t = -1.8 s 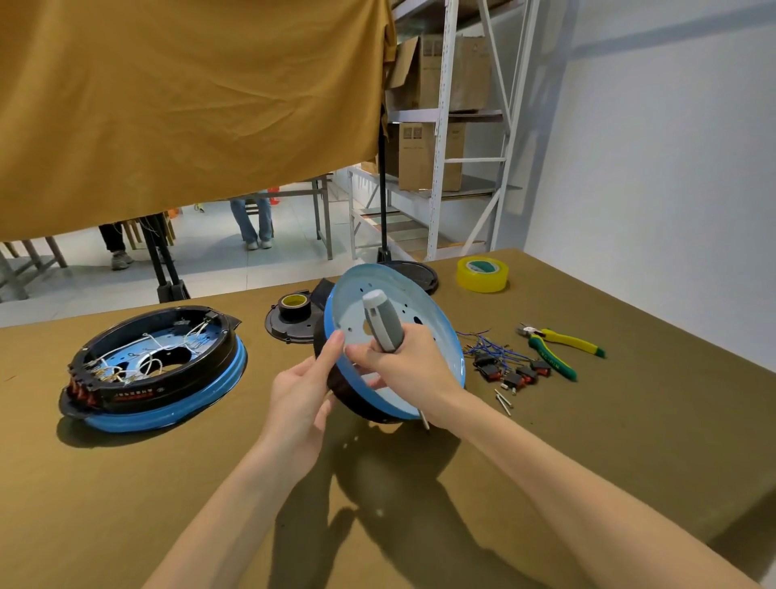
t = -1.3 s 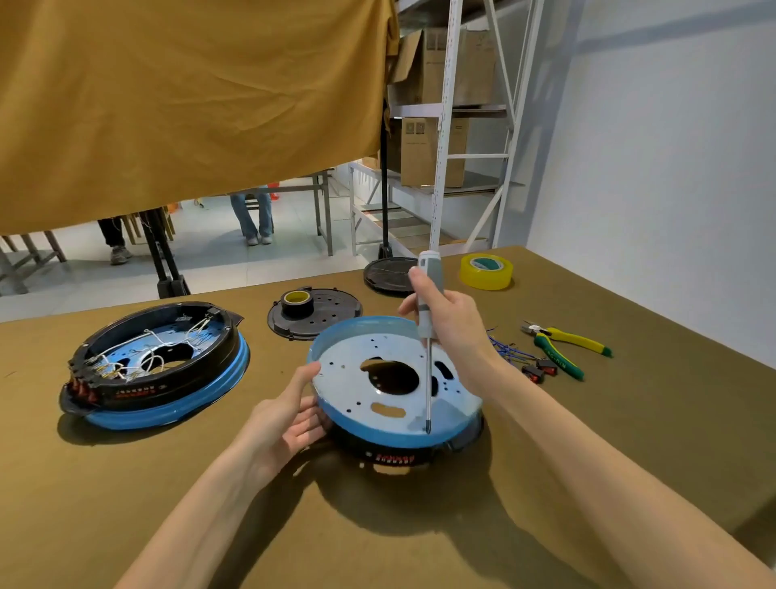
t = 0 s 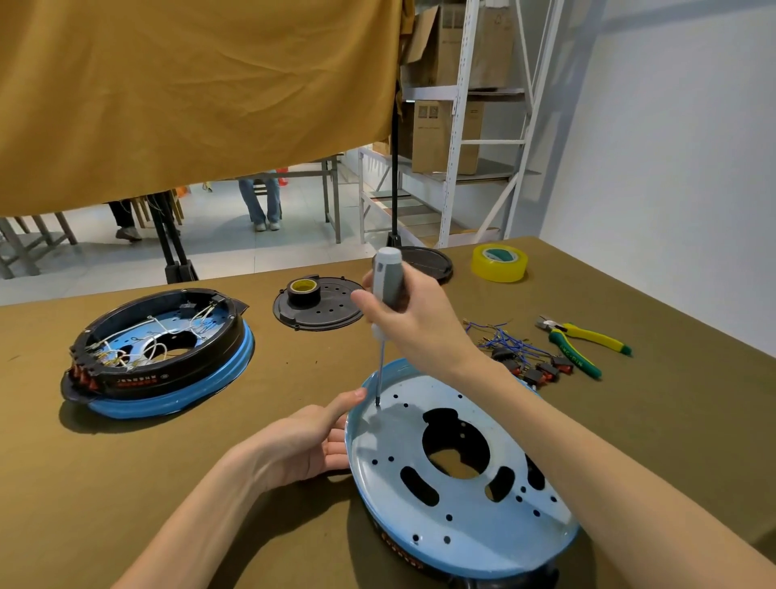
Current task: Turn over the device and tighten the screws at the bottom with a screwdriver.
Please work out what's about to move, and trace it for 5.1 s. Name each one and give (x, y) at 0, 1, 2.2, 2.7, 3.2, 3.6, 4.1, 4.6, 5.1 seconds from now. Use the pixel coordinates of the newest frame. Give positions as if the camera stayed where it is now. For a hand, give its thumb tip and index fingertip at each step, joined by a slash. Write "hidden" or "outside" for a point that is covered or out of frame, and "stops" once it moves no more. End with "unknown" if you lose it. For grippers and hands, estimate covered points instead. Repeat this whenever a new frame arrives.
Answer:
round blue and black appliance base without wires: (458, 468) (482, 488) (485, 486) (487, 485) (487, 482) stops
gray-handled screwdriver: (384, 318) (401, 341) (395, 341) (399, 337) (402, 332) (403, 334) (403, 338) (412, 342) (395, 347)
left hand: (374, 396)/(379, 429) (393, 425)/(390, 443) (390, 424)/(391, 443) (389, 420)/(390, 443) (393, 427)/(398, 443) (392, 424)/(400, 445) (393, 421)/(400, 442) (394, 422)/(396, 446) (391, 416)/(393, 447)
right hand: (356, 292)/(369, 292) (396, 251)/(387, 300) (399, 263)/(382, 319) (416, 257)/(374, 295) (423, 256)/(373, 293) (428, 252)/(379, 297) (394, 258)/(394, 287) (385, 274)/(429, 293) (383, 330)/(380, 301)

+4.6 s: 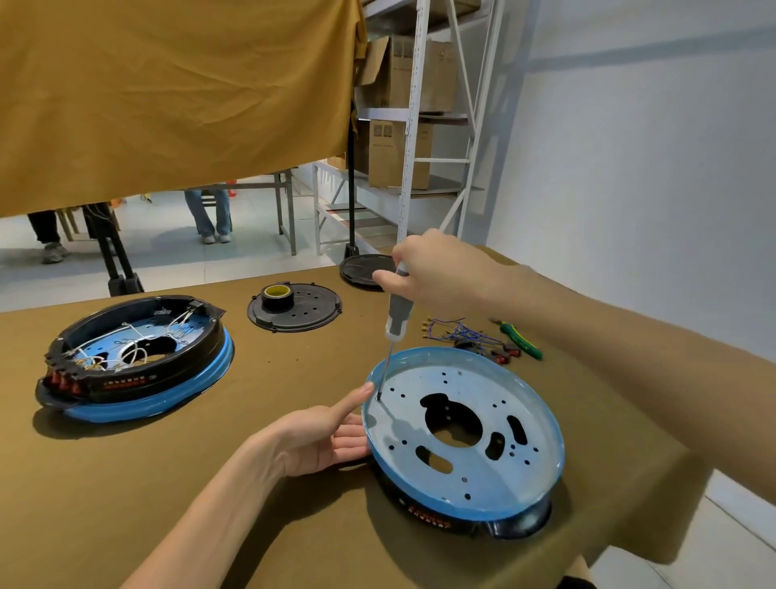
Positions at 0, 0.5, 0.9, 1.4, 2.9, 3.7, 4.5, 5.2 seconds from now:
gray-handled screwdriver: (396, 324) (380, 330) (386, 332) (389, 326) stops
right hand: (372, 269)/(409, 284) (373, 315)/(369, 292) (379, 331)/(366, 297) (364, 325)/(378, 290) (370, 315)/(361, 285) (362, 317)/(359, 290) (350, 307)/(374, 282) (352, 310)/(363, 290)

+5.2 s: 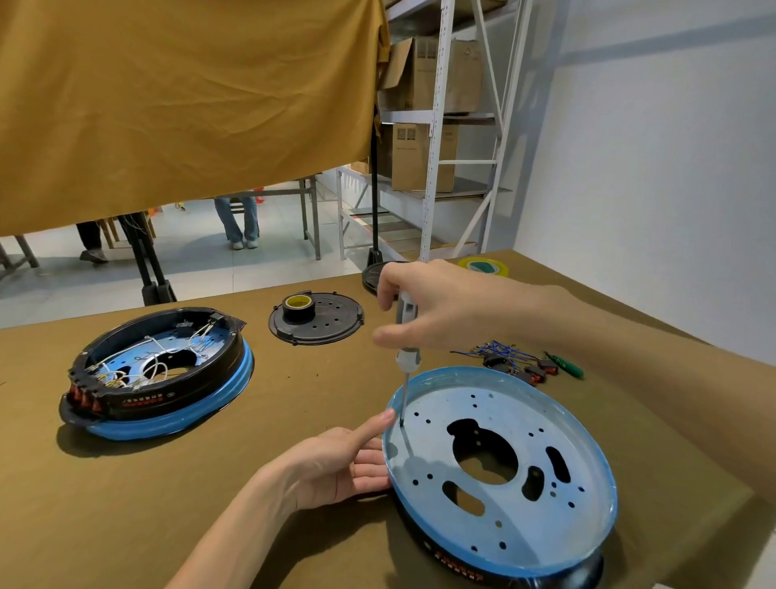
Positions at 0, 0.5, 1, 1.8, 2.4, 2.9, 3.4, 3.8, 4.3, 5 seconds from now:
round blue and black appliance base without wires: (497, 476) (497, 474) (497, 474) (456, 454) (382, 392) (396, 399) (406, 402) (409, 401) (401, 398) (399, 397)
gray-handled screwdriver: (409, 351) (414, 349) (416, 344) (498, 331) (498, 415) (508, 419) (517, 423) stops
small silver screw: hidden hidden hidden hidden hidden hidden (352, 395) (390, 369) (438, 337) (507, 392)
left hand: (407, 425)/(404, 454) (402, 417)/(404, 450) (401, 418)/(403, 450) (372, 409)/(373, 438) (312, 390)/(301, 414) (330, 402)/(324, 428) (329, 397)/(333, 436) (333, 400)/(337, 438) (322, 387)/(327, 427) (327, 391)/(328, 431)
right hand: (373, 332)/(385, 308) (374, 317)/(397, 296) (381, 317)/(396, 281) (484, 323)/(488, 330) (480, 398)/(493, 396) (371, 388)/(366, 384) (326, 400)/(323, 402) (331, 398)/(328, 398) (442, 354)/(443, 349) (510, 396)/(500, 388)

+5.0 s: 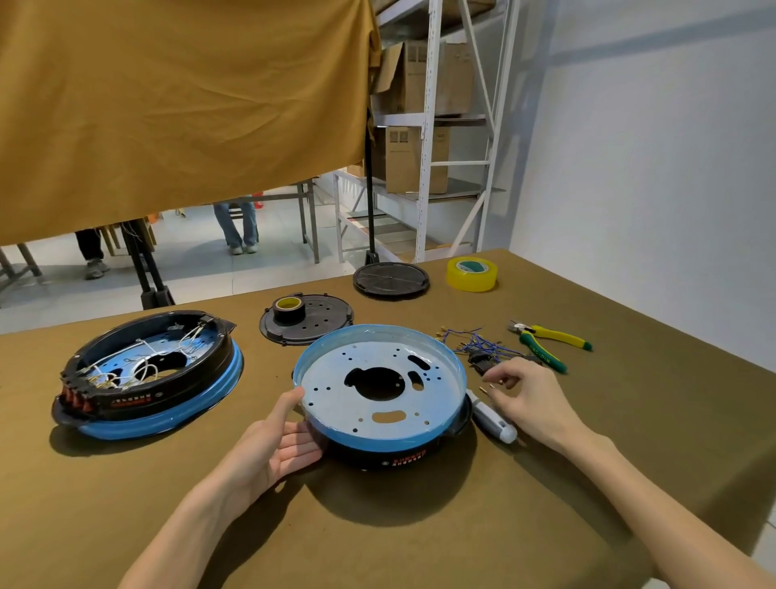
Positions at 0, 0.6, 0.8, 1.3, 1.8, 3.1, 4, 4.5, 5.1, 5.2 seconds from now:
round blue and black appliance base without wires: (381, 393) (407, 383) (409, 382) (404, 391) (400, 403) (400, 395) (398, 411) (394, 406) (413, 407) (415, 407)
gray-handled screwdriver: (481, 413) (481, 413) (481, 413) (481, 413) hidden (504, 425) (572, 329) (498, 382) (498, 393) (505, 379)
small metal nut: hidden hidden hidden hidden (416, 395) hidden (539, 397) stops
left hand: (309, 389)/(313, 428) (332, 423)/(343, 417) (336, 423)/(351, 420) (269, 386)/(273, 377) (423, 410)/(427, 395) (458, 451)/(440, 424) (441, 450)/(442, 413) (446, 429)/(441, 402) (387, 434)/(381, 448) (393, 440)/(387, 450)
right hand: (491, 391)/(480, 383) (388, 427)/(381, 391) (398, 413)/(384, 392) (395, 445)/(382, 424) (428, 398)/(414, 398) (489, 438)/(494, 406) (586, 254)/(576, 281) (470, 391)/(492, 385) (484, 400)/(500, 389) (493, 390)/(493, 377)

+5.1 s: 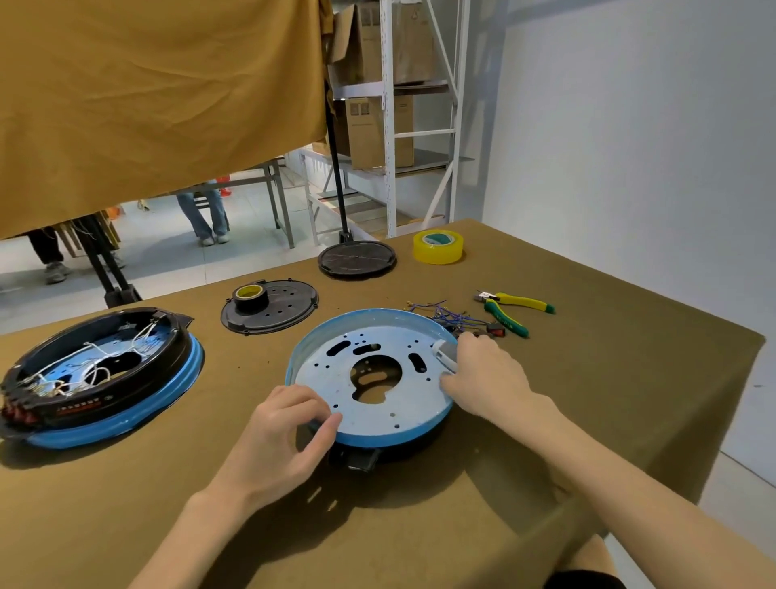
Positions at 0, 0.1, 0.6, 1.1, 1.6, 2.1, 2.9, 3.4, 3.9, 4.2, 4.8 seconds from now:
round blue and black appliance base without wires: (372, 385) (374, 385) (388, 382) (377, 363) (402, 319) (402, 327) (378, 379) stops
gray-handled screwdriver: (455, 363) (461, 348) (430, 408) (452, 384) (505, 315) (505, 317) (469, 313) (398, 323) (396, 329) (392, 335) (387, 337)
left hand: (339, 415)/(339, 428) (345, 420)/(345, 430) (371, 444)/(346, 428) (393, 440)/(361, 369) (370, 365)/(356, 372) (406, 370)/(414, 364) (358, 407)/(380, 459) (372, 425)/(386, 460) (380, 438)/(394, 475) (381, 435)/(393, 469) (384, 439)/(391, 468)
right hand: (444, 371)/(460, 359) (453, 360)/(453, 348) (375, 428)/(394, 413) (407, 388)/(414, 378) (437, 287)/(446, 286) (438, 309)/(450, 310) (429, 266)/(427, 271) (384, 275)/(382, 273) (381, 284)/(374, 279) (375, 293)/(368, 286) (368, 296)/(366, 289)

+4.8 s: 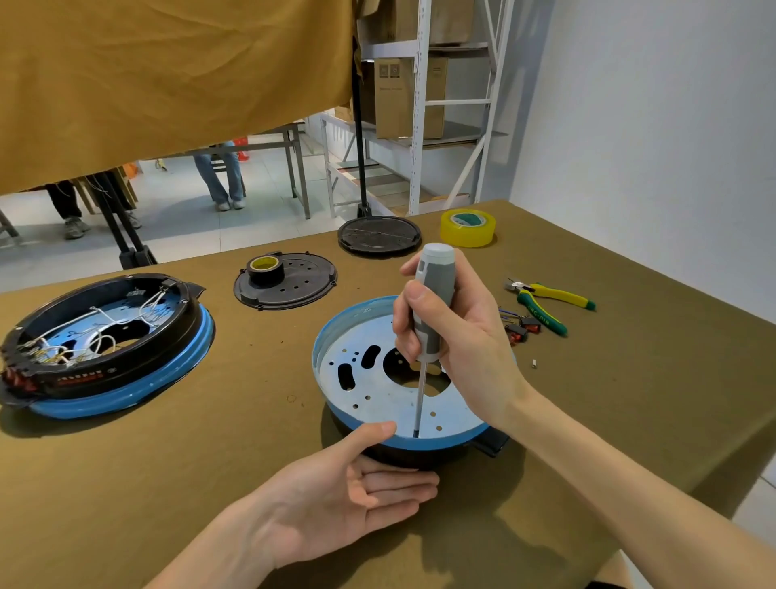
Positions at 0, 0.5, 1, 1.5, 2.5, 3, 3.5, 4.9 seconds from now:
round blue and black appliance base without wires: (407, 379) (408, 380) (412, 380) (417, 381) (417, 382) (416, 382) (423, 383) (387, 384)
gray-handled screwdriver: (429, 338) (429, 340) (428, 347) (430, 346) (426, 352) (428, 351) (427, 351) (335, 329)
left hand: (413, 450)/(412, 473) (412, 449)/(410, 471) (408, 440)/(415, 473) (415, 447)/(416, 475) (407, 432)/(420, 476) (406, 431)/(421, 476) (403, 427)/(422, 479) (305, 372)/(313, 408)
right hand: (408, 285)/(404, 276) (408, 289)/(405, 278) (382, 279)/(415, 296) (389, 280)/(428, 280) (368, 310)/(431, 305) (396, 329)/(396, 294) (400, 343)/(383, 291) (300, 295)/(324, 267)

